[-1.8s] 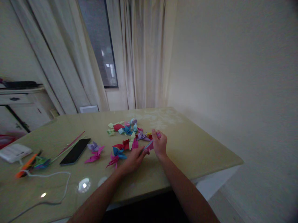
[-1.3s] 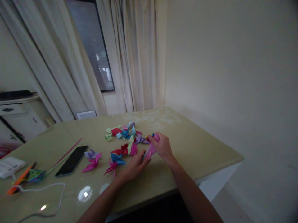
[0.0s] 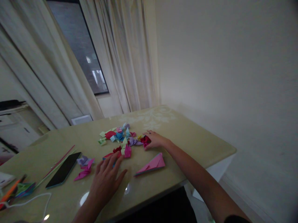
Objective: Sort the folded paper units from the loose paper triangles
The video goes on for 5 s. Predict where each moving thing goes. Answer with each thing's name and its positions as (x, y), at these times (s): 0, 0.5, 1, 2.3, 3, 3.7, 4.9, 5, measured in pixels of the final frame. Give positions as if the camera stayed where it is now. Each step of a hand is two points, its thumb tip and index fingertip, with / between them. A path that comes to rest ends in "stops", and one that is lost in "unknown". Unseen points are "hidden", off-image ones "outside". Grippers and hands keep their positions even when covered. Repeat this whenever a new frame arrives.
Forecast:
yellow folded paper star: (152, 139) (151, 136) (149, 134) (145, 144) (143, 148) (148, 154) stops
magenta folded paper star: (146, 142) (145, 134) (141, 155) stops
dark red folded paper star: (145, 139) (144, 130) (143, 130) (143, 130) (143, 130) (143, 130) (149, 135) (149, 136)
magenta origami crane: (105, 173) (105, 173) (105, 173) (105, 173) (105, 173) (105, 173) (129, 141) (129, 141)
blue origami crane: (108, 160) hidden hidden (122, 140) stops
pink origami crane: (128, 152) (134, 138) hidden (131, 137) stops
pale green origami crane: (124, 147) (129, 130) hidden (126, 133) stops
left hand: (124, 169)/(124, 156) (136, 141)/(133, 136) (138, 144)/(141, 138) (143, 149)/(144, 148) (143, 147)/(144, 147) (142, 143)/(145, 142) (131, 141)/(130, 137) (130, 143)/(128, 139)
right hand: (145, 151)/(142, 134) (149, 132)/(151, 125) (149, 141)/(148, 132) (148, 133)/(151, 137) (149, 139)/(151, 138) (150, 134)/(151, 135) (148, 140)/(149, 136) (147, 141)/(149, 136)

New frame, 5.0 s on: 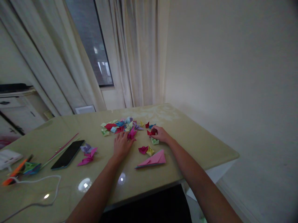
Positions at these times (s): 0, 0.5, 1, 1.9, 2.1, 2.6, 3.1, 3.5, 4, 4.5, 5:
dark red folded paper star: (152, 133) (151, 134) (149, 139) (143, 142) stops
blue folded paper star: (152, 126) (152, 126) (152, 126) (151, 128) (151, 133) (150, 135) (150, 138) (148, 142) stops
red folded paper unit: (147, 125) (147, 125) (147, 125) (147, 125) (147, 125) (147, 125) (147, 125) (147, 125) (147, 125) (147, 125) (143, 132)
magenta origami crane: (132, 135) (132, 137) (133, 139) (135, 140) (137, 138) (138, 135) (139, 134) (139, 134) (140, 133) (142, 114) (151, 107)
left hand: (132, 137)/(130, 133) (132, 137)/(133, 135) (134, 137)/(135, 135) (135, 138)/(135, 135) (136, 139)/(138, 135) (139, 141)/(142, 139) (149, 150)/(148, 138) (144, 139)/(143, 135) (137, 134)/(137, 136) (144, 116)/(144, 120) (148, 127)/(151, 124)
right hand: (149, 137)/(151, 133) (153, 136)/(149, 134) (153, 136)/(146, 137) (152, 130)/(150, 126) (151, 132)/(150, 132) (146, 135)/(146, 136) (145, 136)/(147, 138) (145, 138)/(147, 141) (147, 131)/(148, 132) (144, 118)/(143, 114) (151, 112)/(151, 110)

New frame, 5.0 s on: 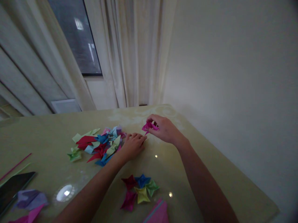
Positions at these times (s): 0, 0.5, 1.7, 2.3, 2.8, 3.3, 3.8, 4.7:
red folded paper unit: (135, 158) (125, 181) (113, 207) stops
small yellow folded paper star: (133, 140) (133, 140) hidden (136, 148) (135, 144) (135, 145) (133, 138) (136, 140)
magenta origami crane: (149, 127) (146, 130) (148, 145) (149, 144) (150, 147) (151, 148) (148, 151) (145, 151)
lavender origami crane: (128, 145) (128, 145) hidden (135, 138) (137, 137) (138, 137) (136, 133) (135, 130)
left hand: (143, 144)/(146, 140) (133, 181)/(138, 171) (124, 143)/(127, 142) (130, 151)/(134, 151) (130, 145)/(132, 148) (132, 147)/(134, 147) (130, 144)/(134, 144) (136, 142)/(137, 138)
right hand: (147, 128)/(148, 126) (144, 132)/(150, 127) (149, 146)/(148, 143) (150, 142)/(150, 139) (151, 145)/(148, 145) (152, 144)/(148, 145) (153, 148)/(150, 149) (139, 140)/(139, 139)

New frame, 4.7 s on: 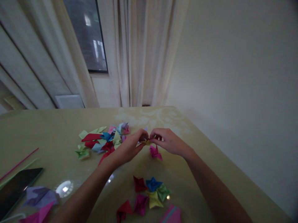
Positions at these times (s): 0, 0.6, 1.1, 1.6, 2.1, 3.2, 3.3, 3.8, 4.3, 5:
small yellow folded paper star: (148, 142) (142, 175) stops
lavender origami crane: (146, 131) (142, 141) (152, 140) (166, 143) hidden (167, 149) stops
blue origami crane: hidden hidden hidden (117, 161) (136, 153) (180, 140) stops
pink origami crane: (125, 145) (125, 145) (125, 145) (125, 145) hidden (144, 145) (145, 144) (148, 143) (148, 145) (142, 150)
pale green origami crane: (117, 139) (117, 139) (117, 139) (117, 139) hidden hidden hidden hidden (125, 139) (129, 133)
left hand: (147, 144)/(148, 139) (139, 147)/(141, 144) (146, 142)/(149, 143) (115, 161)/(117, 156) (142, 145)/(137, 146) (143, 147)/(143, 148) (144, 148)/(144, 148) (146, 147)/(147, 147) (124, 145)/(129, 135) (132, 138)/(132, 130)
right hand: (150, 141)/(150, 141) (148, 174)/(145, 174) (150, 142)/(150, 139) (170, 143)/(168, 145) (148, 154)/(149, 140) (186, 139)/(183, 137) (182, 134)/(181, 132) (149, 144)/(149, 142) (151, 143)/(150, 143) (147, 148)/(146, 147)

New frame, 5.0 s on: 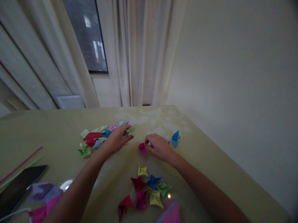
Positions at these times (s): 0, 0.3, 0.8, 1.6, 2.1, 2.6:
pale green origami crane: (130, 131) (137, 132) (148, 134) (156, 142) stops
red origami crane: hidden hidden hidden (134, 145) (145, 140) (155, 134)
left hand: (132, 136)/(132, 128) (139, 139)/(140, 130) (142, 146)/(143, 130) (137, 137)/(136, 133) (145, 134)/(144, 128) (153, 216)/(160, 184)
right hand: (147, 145)/(146, 145) (145, 140)/(145, 137) (151, 133)/(150, 134) (151, 133)/(150, 133) (146, 141)/(146, 138) (154, 133)/(154, 132)

